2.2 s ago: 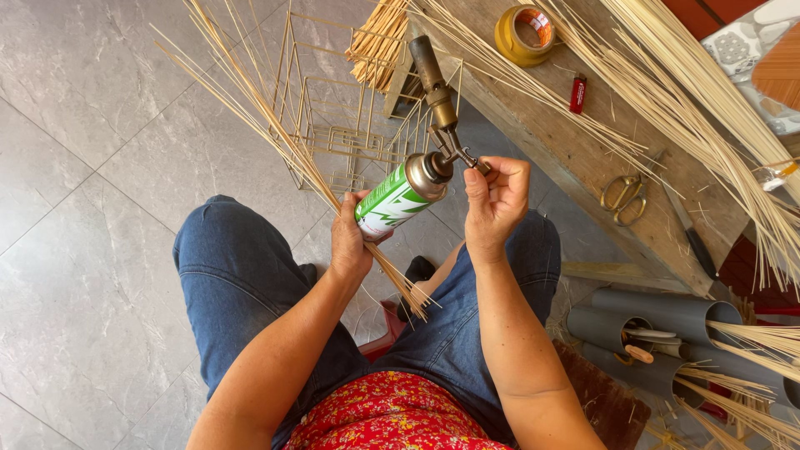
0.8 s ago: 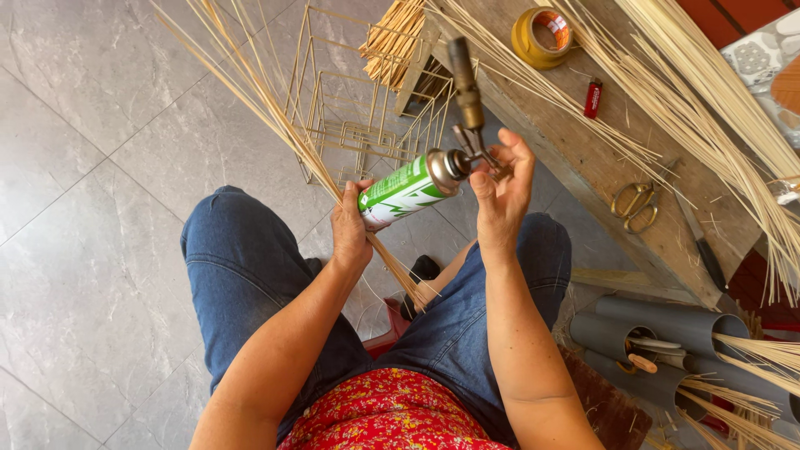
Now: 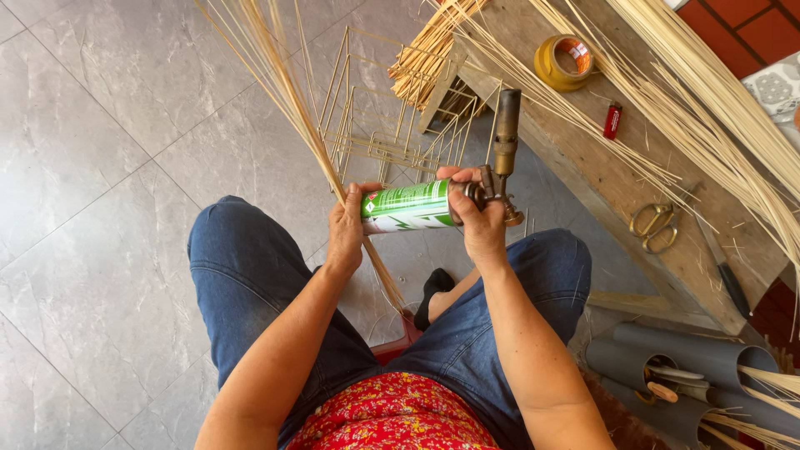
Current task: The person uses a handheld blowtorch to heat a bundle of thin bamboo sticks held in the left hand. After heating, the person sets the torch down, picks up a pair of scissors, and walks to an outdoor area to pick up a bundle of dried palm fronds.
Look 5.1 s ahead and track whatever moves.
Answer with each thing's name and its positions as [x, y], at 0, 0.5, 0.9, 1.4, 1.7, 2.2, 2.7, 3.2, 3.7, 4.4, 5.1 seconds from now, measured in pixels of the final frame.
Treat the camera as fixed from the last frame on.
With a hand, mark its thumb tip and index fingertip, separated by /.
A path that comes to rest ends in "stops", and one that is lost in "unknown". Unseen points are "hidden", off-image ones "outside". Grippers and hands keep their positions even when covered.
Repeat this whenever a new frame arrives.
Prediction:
blowtorch with green and white gas canister: [444, 202] [483, 216] [445, 230] [489, 212] [479, 218] [496, 212] [518, 205] [520, 206] [483, 223] [474, 221] [455, 221]
bundle of thin bamboo sticks: [312, 140] [313, 117] [346, 127] [378, 138] [385, 143] [391, 147] [395, 152] [380, 134] [375, 137] [363, 141] [358, 144]
left hand: [355, 186]/[378, 188] [306, 166]/[323, 157] [319, 181]/[329, 170] [339, 195]/[342, 180] [343, 198]/[351, 189] [346, 201]/[356, 195] [347, 206]/[349, 191] [334, 194]/[334, 170] [333, 190]/[344, 187] [326, 189]/[343, 192] [336, 187]/[337, 184]
right hand: [456, 193]/[462, 174] [483, 198]/[490, 178] [432, 229]/[435, 210] [481, 203]/[495, 179] [468, 214]/[476, 190] [489, 204]/[501, 180] [521, 190]/[537, 166] [524, 190]/[540, 167] [471, 220]/[475, 194] [465, 216]/[468, 190] [441, 218]/[443, 194]

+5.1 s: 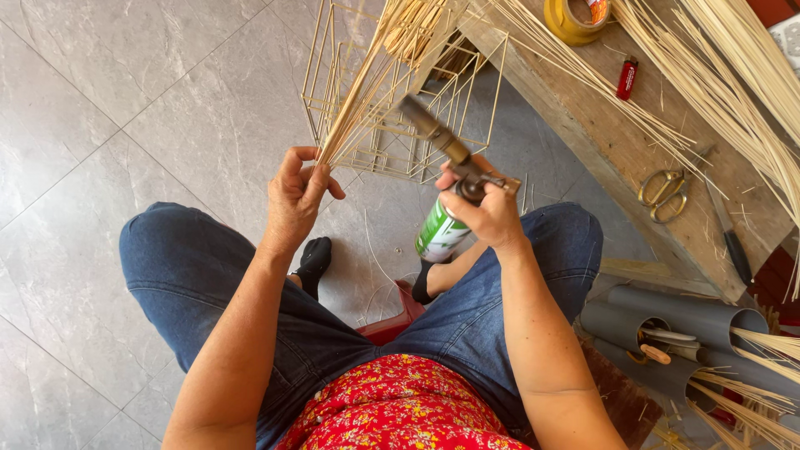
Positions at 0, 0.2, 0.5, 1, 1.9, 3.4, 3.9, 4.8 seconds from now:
blowtorch with green and white gas canister: [459, 199] [458, 199] [449, 208] [451, 215] [475, 195] [523, 187] [542, 171] [502, 187]
bundle of thin bamboo sticks: [349, 112] [352, 115] [357, 117] [344, 107] [368, 108] [400, 122] [398, 126] [376, 112]
left hand: [326, 163]/[327, 159] [334, 165]/[332, 162] [340, 161]/[347, 165] [332, 154]/[344, 151] [342, 163]/[351, 154] [351, 177]/[357, 172] [351, 179]/[357, 174] [339, 165]/[347, 166]
right hand: [443, 196]/[446, 169] [444, 199]/[447, 171] [436, 207]/[437, 180] [433, 219]/[430, 194] [469, 189]/[476, 158] [519, 172]/[535, 145] [551, 153]/[566, 127] [498, 176]/[507, 149]

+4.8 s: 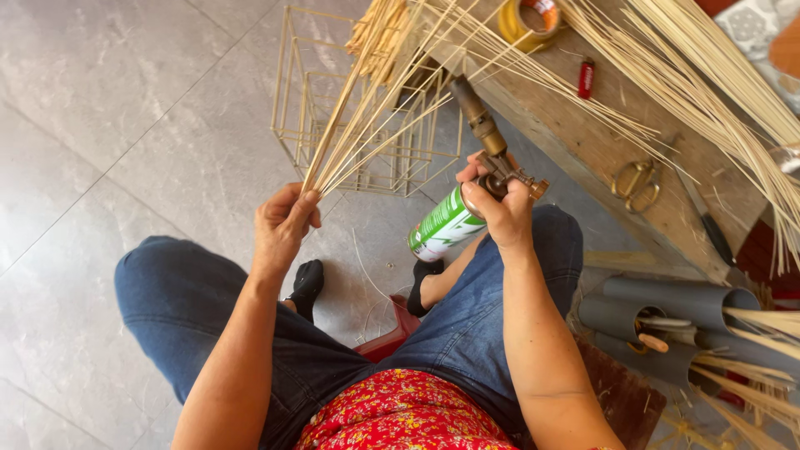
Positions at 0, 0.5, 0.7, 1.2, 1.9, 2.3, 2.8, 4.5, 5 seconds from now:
blowtorch with green and white gas canister: [472, 198] [430, 224] [424, 229] [425, 212] [431, 217] [408, 231] [437, 220] hidden hidden
bundle of thin bamboo sticks: [344, 138] [317, 137] [313, 131] [286, 117] [243, 127] [208, 139] [184, 145] [399, 10] [399, 10]
left hand: [313, 191]/[322, 192] [309, 181]/[328, 180] [308, 178]/[327, 173] [313, 174]/[327, 172] [302, 174]/[316, 169] [255, 176]/[276, 170] [244, 171]/[265, 162] [396, 73]/[416, 90] [391, 69]/[417, 88]
right hand: [468, 187]/[473, 161] [419, 219]/[416, 194] [411, 229]/[408, 204] [406, 213]/[408, 190] [425, 201]/[425, 174] [400, 218]/[398, 189] [422, 209]/[426, 184] unknown

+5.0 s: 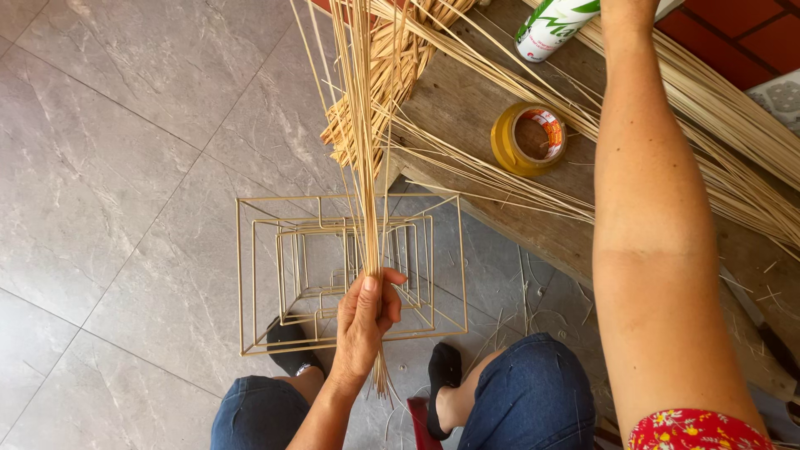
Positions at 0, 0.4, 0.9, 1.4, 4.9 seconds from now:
bundle of thin bamboo sticks: [369, 194] [377, 200] [495, 258] outside hidden
left hand: [369, 277]/[404, 279] [382, 276]/[408, 277] [460, 326]/[469, 343] [466, 360]/[472, 340] unknown

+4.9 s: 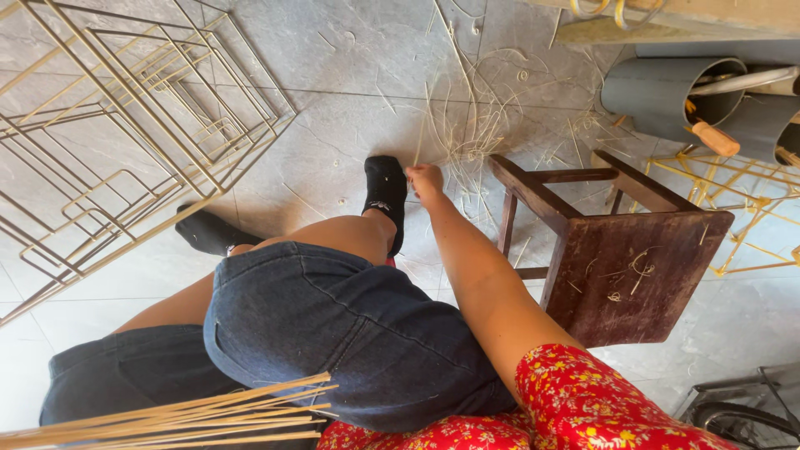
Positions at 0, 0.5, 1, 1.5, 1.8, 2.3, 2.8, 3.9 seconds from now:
thin pale tying strip: [416, 153] [455, 150] [539, 222] [268, 417] outside outside outside outside
right hand: [403, 163]/[403, 169] [451, 158]/[450, 163] [518, 187]/[508, 184] [291, 427]/[292, 409] outside outside outside outside

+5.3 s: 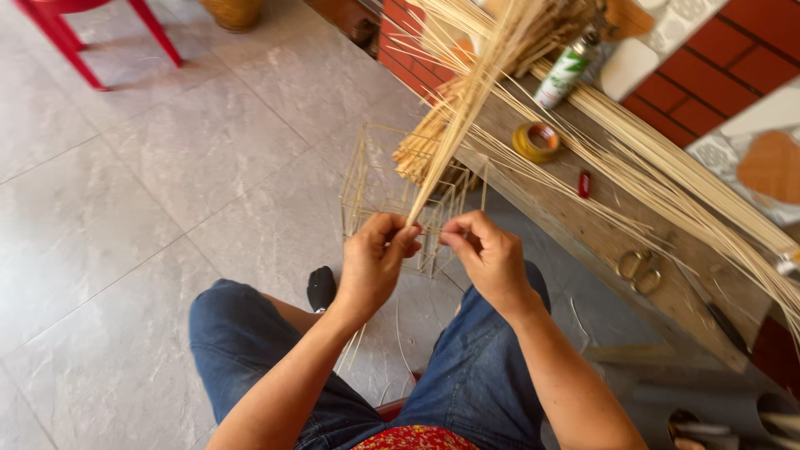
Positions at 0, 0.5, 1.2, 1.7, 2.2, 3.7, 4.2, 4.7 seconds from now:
bundle of thin bamboo sticks: [440, 162] [427, 186] [408, 199] [412, 209] [402, 212] [415, 218] [426, 192] [425, 183]
thin pale tying strip: [432, 239] [429, 239] [418, 240] [428, 265] [421, 254] [424, 278] [454, 256] [467, 245]
left hand: [413, 230]/[413, 231] [415, 245]/[416, 245] [407, 251]/[410, 251] [409, 256]/[409, 255] [413, 259]/[416, 247] [419, 267]/[417, 248] [436, 264]/[435, 247] [437, 248]/[435, 237]
right hand: [445, 235]/[449, 230] [433, 231]/[434, 238] [429, 239]/[426, 240] [439, 264]/[424, 278] [426, 256]/[432, 260] [426, 279]/[427, 297] [505, 253]/[497, 253] [620, 280]/[643, 273]

